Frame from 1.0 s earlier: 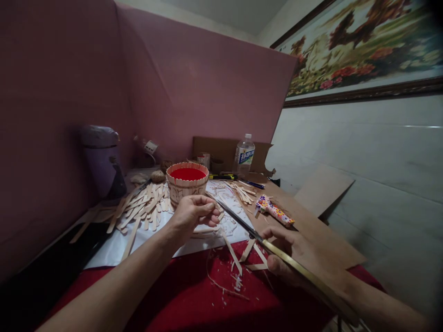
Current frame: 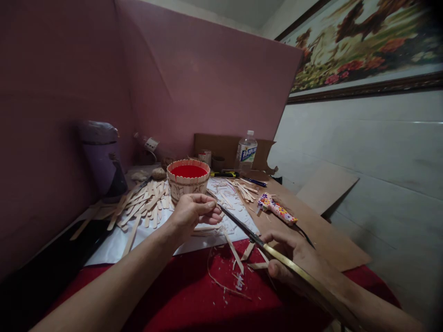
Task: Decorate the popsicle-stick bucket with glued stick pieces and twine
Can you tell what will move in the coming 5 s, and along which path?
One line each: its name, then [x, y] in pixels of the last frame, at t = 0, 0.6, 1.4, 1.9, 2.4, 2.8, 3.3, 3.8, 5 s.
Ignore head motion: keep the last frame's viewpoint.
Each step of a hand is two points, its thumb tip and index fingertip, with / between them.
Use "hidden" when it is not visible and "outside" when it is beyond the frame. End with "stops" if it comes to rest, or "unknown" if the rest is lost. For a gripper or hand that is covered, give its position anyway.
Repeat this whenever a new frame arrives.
right hand: [264, 267]/[260, 253] [255, 265]/[259, 259] [256, 266]/[260, 252] [270, 265]/[261, 254] [264, 271]/[261, 257] [260, 270]/[262, 256] [270, 268]/[260, 255] [264, 272]/[262, 259] [278, 271]/[263, 261]

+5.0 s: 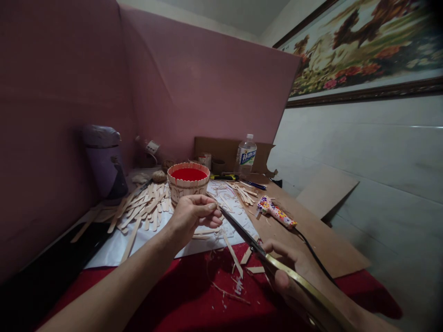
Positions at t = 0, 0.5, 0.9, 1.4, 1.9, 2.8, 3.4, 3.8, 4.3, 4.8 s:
large gold-handled scissors: [267, 256] [267, 256] [266, 257] [268, 257] [247, 231] stops
small trimmed popsicle-stick piece: [218, 205] [219, 206] [218, 206] [216, 204] [214, 204] [218, 212] [220, 212] [237, 196] [258, 218] [261, 221]
right hand: [277, 275]/[262, 265] [279, 274]/[263, 265] [268, 279]/[264, 265] [266, 275]/[264, 261] [253, 237]/[251, 232] [218, 211]/[219, 214] [221, 211]/[224, 216] [238, 197]/[241, 201] [262, 220]/[267, 225] [270, 219]/[266, 228]

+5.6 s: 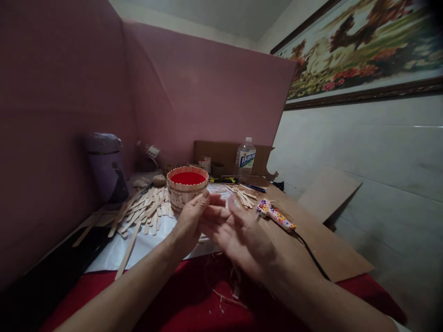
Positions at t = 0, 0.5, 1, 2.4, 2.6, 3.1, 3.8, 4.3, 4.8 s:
left hand: [211, 192]/[220, 204] [186, 192]/[197, 206] [213, 207]/[211, 214] [236, 229]/[246, 211] [249, 235]/[260, 223] [225, 206]/[222, 214] [216, 198]/[222, 204] [217, 205]/[216, 208] [207, 210]/[210, 202]
right hand: [227, 197]/[202, 206] [200, 234]/[188, 213] [203, 236]/[201, 234] [229, 190]/[226, 196] [240, 183]/[236, 201] [229, 191]/[228, 199] [222, 204]/[217, 206] [234, 189]/[232, 192] [213, 221]/[209, 221]

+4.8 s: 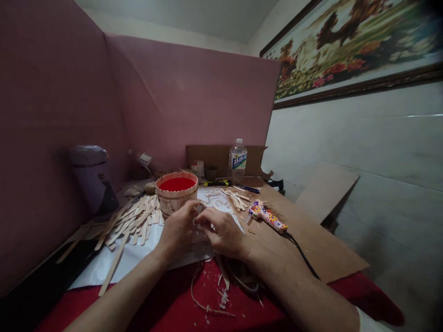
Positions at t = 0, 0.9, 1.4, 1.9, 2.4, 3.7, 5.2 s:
left hand: [196, 216]/[199, 207] [199, 213]/[195, 225] [198, 216]/[196, 228] [201, 217]/[199, 229] [201, 219]/[201, 223] [198, 223]/[207, 214] [139, 218]/[142, 224]
right hand: [201, 227]/[197, 228] [200, 219]/[200, 232] [200, 218]/[200, 230] [204, 214]/[206, 230] [206, 213]/[205, 227] [209, 214]/[202, 210] [211, 214]/[206, 214]

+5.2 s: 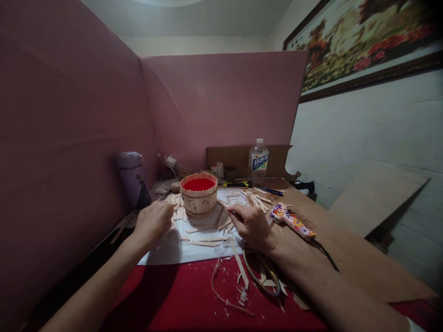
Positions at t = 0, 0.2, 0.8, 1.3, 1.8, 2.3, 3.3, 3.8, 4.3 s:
short popsicle-stick piece: [224, 206] [224, 207] [224, 208] [226, 210] [226, 210] [225, 211] [222, 214] stops
left hand: [168, 212]/[170, 218] [179, 234]/[180, 237] [181, 237]/[181, 237] [230, 219]/[226, 215] [226, 213]/[223, 214] [218, 211]/[217, 209] [223, 212]/[222, 216] [223, 219]/[221, 214] [226, 219]/[226, 215]

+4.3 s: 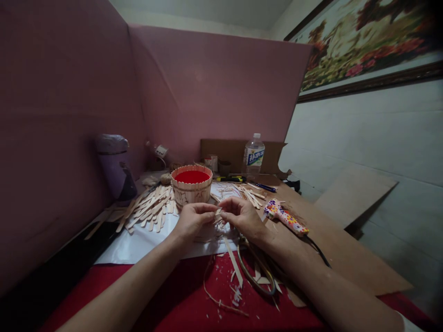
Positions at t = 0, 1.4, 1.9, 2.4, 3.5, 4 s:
short popsicle-stick piece: [218, 212] [226, 162] [228, 159] [230, 157] [216, 203] [215, 201]
left hand: [220, 215]/[220, 210] [223, 221]/[227, 215] [225, 230]/[231, 222] [221, 224]/[229, 217] [220, 205]/[218, 211] [217, 202]/[217, 207]
right hand: [219, 214]/[220, 208] [226, 158]/[228, 158] unknown

